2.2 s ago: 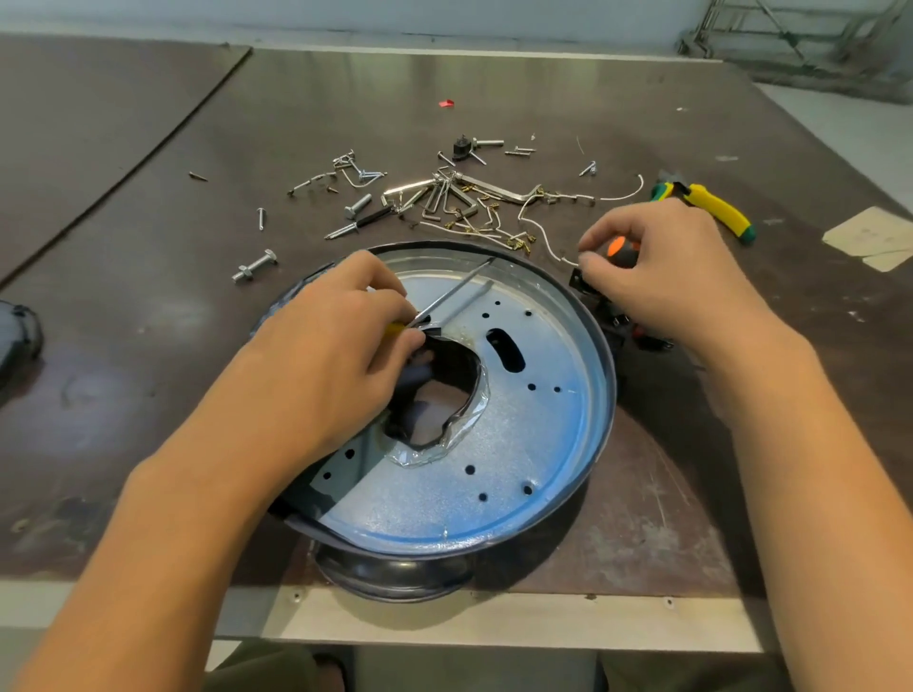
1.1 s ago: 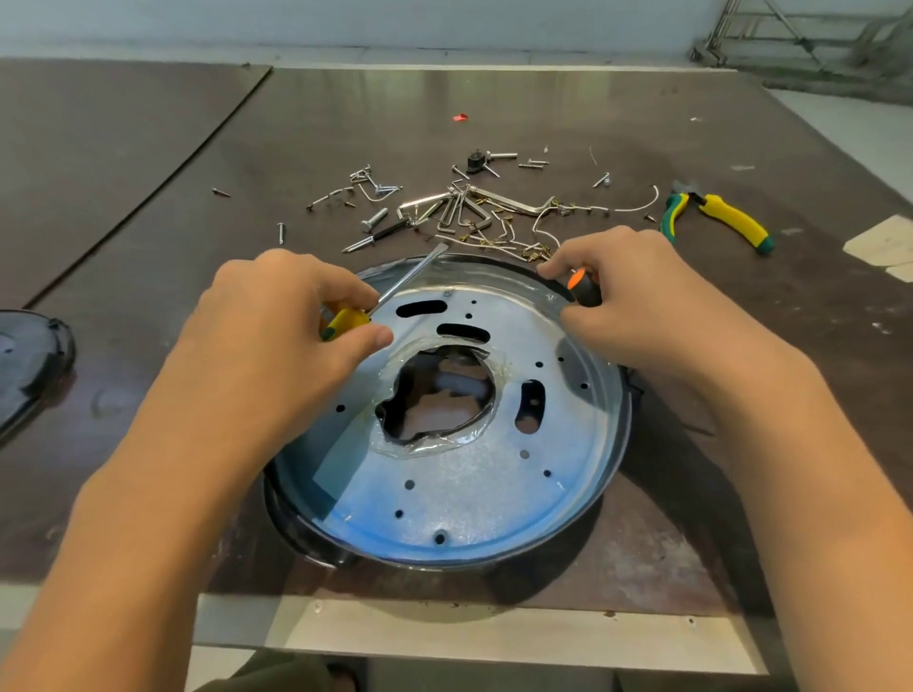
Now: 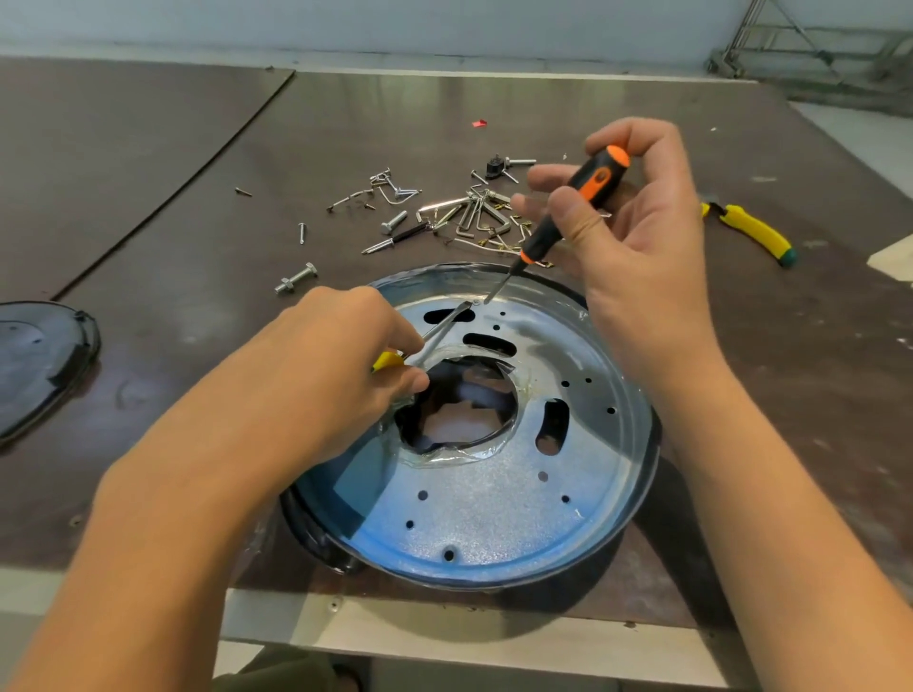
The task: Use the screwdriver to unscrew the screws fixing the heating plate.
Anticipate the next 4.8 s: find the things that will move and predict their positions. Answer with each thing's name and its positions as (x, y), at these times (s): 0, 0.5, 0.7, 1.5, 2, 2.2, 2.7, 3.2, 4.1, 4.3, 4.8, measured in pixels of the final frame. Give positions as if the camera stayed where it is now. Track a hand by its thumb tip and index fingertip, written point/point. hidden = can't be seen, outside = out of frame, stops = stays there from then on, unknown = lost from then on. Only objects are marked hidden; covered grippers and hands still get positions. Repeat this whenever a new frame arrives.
black and orange screwdriver: (562, 217) (529, 233) (534, 232) (526, 228) (491, 210) (512, 207) (504, 207) (488, 210) (490, 206) (491, 209) (503, 205)
right hand: (554, 197)/(588, 159) (524, 222)/(552, 181) (528, 218)/(553, 177) (517, 214)/(517, 169) (466, 168)/(472, 147) (499, 163)/(504, 118) (500, 164)/(518, 127) (483, 184)/(479, 129) (497, 184)/(485, 116) (474, 175)/(478, 124) (508, 162)/(502, 113)

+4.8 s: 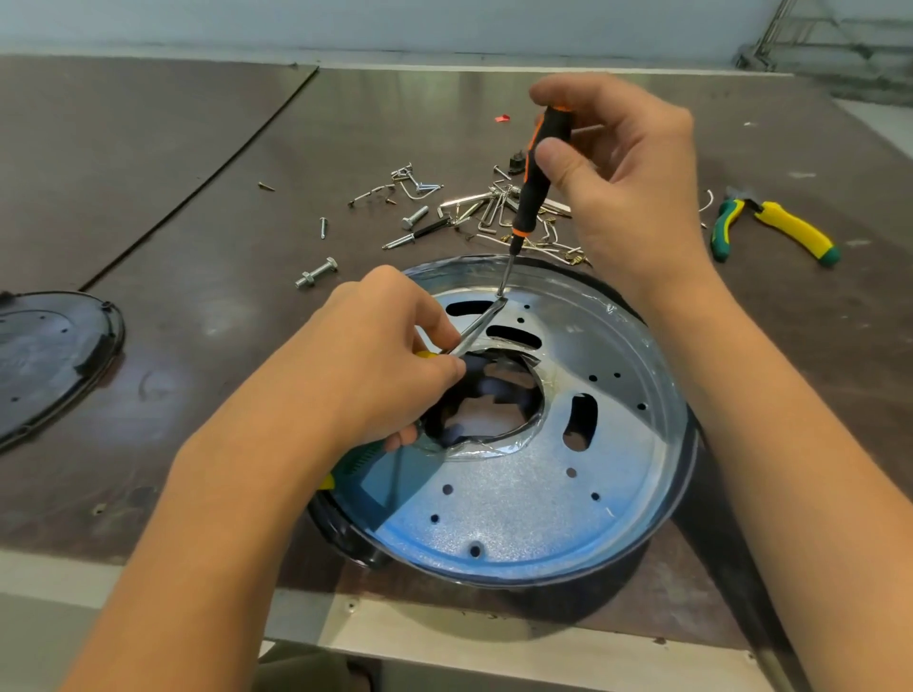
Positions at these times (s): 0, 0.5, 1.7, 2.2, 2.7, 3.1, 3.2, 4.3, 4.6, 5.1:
round blue metal cooker housing: (499, 418) (499, 418) (491, 407) (491, 404) (475, 388) (475, 387) (476, 386) (479, 385) (479, 383) (469, 367)
green and yellow screwdriver: (427, 355) (380, 458) (368, 420) (372, 391) (411, 416) (411, 419) (414, 418) (403, 407) (402, 393) (427, 412)
left hand: (461, 354)/(460, 340) (465, 350)/(464, 338) (461, 339)/(467, 337) (466, 331)/(467, 324) (482, 347)/(481, 343) (476, 354)/(479, 355) (478, 352)/(477, 349) (472, 342)/(478, 341) (471, 339)/(476, 338) (486, 341)/(494, 338)
right hand: (540, 152)/(535, 100) (545, 157)/(537, 96) (531, 158)/(531, 106) (538, 156)/(534, 103) (532, 155)/(532, 111) (554, 150)/(533, 95) (558, 149)/(541, 94) (560, 145)/(563, 112) (564, 146)/(563, 108) (544, 143)/(542, 102)

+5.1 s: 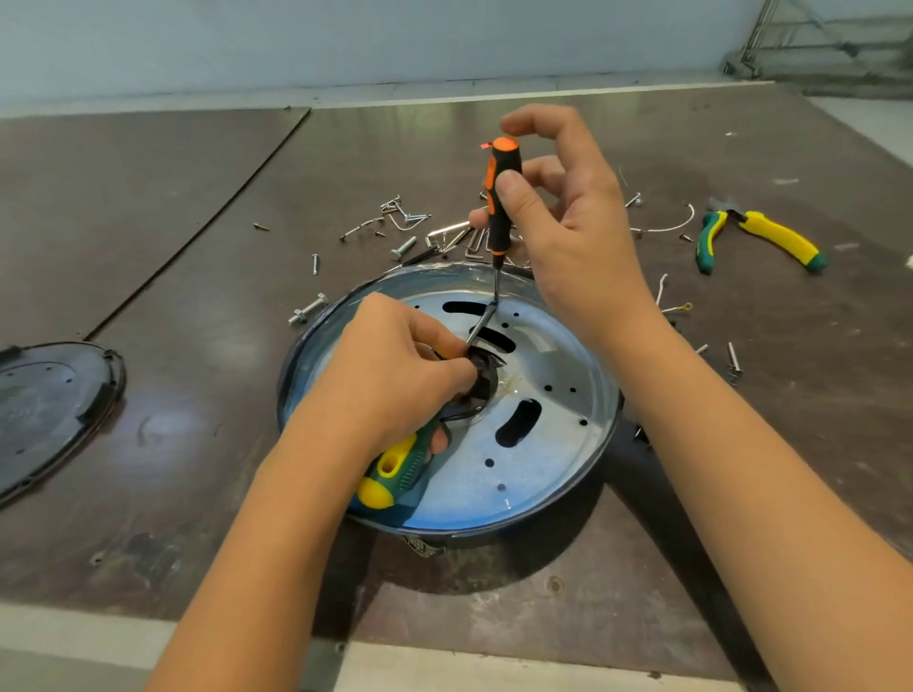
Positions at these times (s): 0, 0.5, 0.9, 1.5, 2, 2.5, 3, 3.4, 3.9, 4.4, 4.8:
black and orange screwdriver: (501, 220) (518, 214) (523, 213) (527, 216) (530, 211) (520, 211) (529, 218) stops
green and yellow screwdriver: (412, 445) (415, 446) (417, 446) (421, 450) (428, 451) stops
left hand: (467, 372)/(475, 368) (472, 368)/(473, 365) (473, 368)/(476, 358) (477, 368)/(478, 359) (482, 364)/(484, 372) (481, 361)/(481, 361) (482, 360)/(478, 353) (484, 358)/(480, 349) (485, 355)/(479, 343) (476, 356)/(479, 352) (476, 354)/(479, 352)
right hand: (508, 180)/(502, 143) (494, 173)/(536, 145) (517, 167)/(537, 133) (536, 171)/(537, 136) (550, 173)/(551, 128) (555, 163)/(539, 127) (529, 159)/(542, 143) (528, 159)/(538, 140) (535, 160)/(545, 141) stops

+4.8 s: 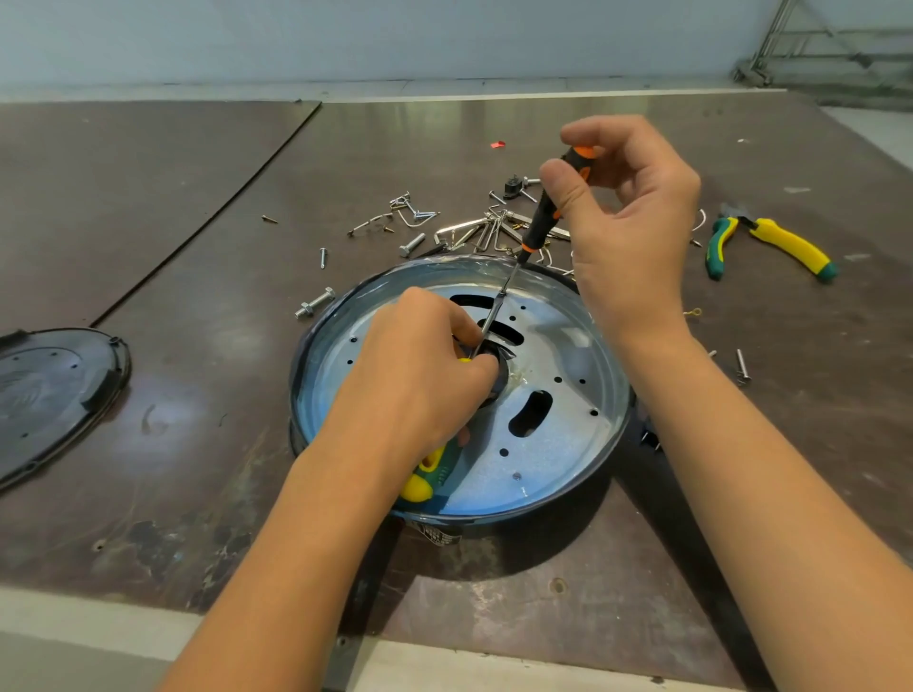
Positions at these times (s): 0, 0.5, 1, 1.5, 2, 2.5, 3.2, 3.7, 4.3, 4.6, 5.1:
black and orange screwdriver: (544, 218) (544, 210) (542, 213) (547, 212) (543, 214) (541, 215) (542, 216) (544, 213) (568, 231) (555, 226) (543, 213)
right hand: (553, 163)/(564, 140) (578, 172)/(568, 132) (561, 159)/(567, 136) (590, 166)/(573, 132) (568, 151)/(568, 137) (547, 166)/(563, 140) (556, 155)/(564, 139) (582, 163)/(572, 133) (570, 167)/(598, 122) (558, 174)/(603, 150) (556, 178)/(577, 145)

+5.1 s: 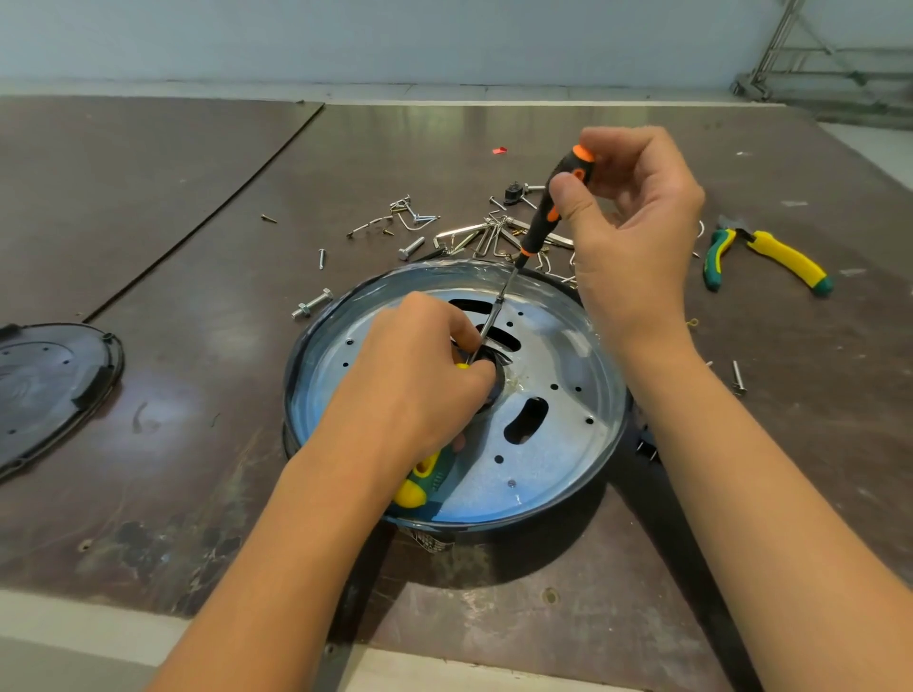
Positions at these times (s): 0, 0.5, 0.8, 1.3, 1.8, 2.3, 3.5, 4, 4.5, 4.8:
right hand: (557, 185)/(579, 153) (570, 170)/(571, 140) (585, 173)/(581, 139) (580, 171)/(571, 139) (583, 165)/(582, 143) (553, 178)/(576, 146) (541, 175)/(571, 146) (553, 176)/(566, 147) (583, 182)/(580, 145) (580, 179)/(588, 143)

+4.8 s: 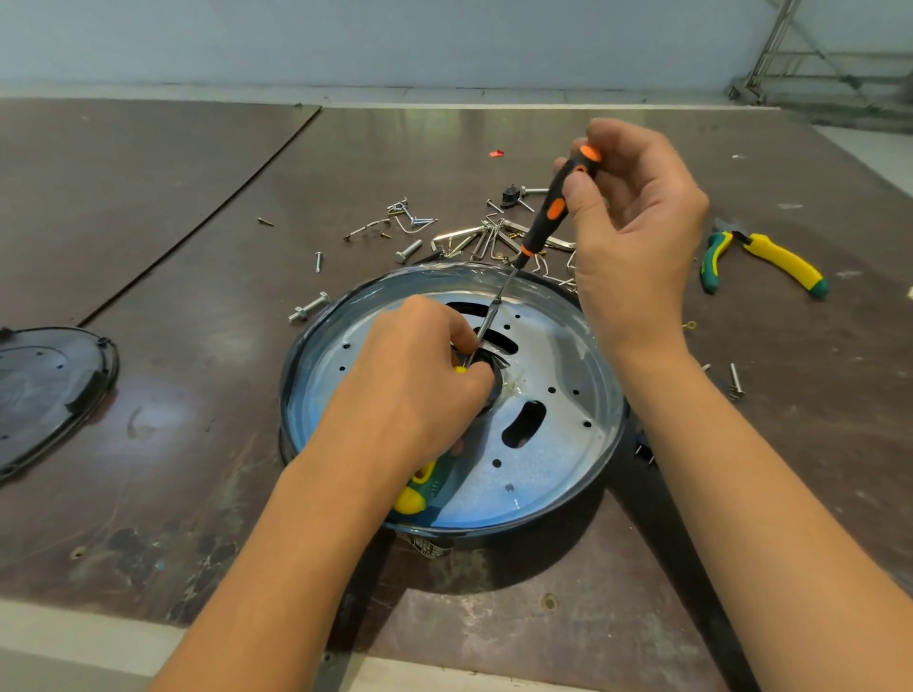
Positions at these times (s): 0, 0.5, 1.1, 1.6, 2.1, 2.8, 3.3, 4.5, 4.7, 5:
right hand: (576, 182)/(585, 147) (570, 176)/(577, 143) (570, 178)/(572, 143) (565, 168)/(574, 145) (544, 182)/(563, 155) (563, 177)/(567, 143) (558, 174)/(567, 151) (569, 173)/(573, 140) (571, 179)/(578, 146) (562, 173)/(574, 151)

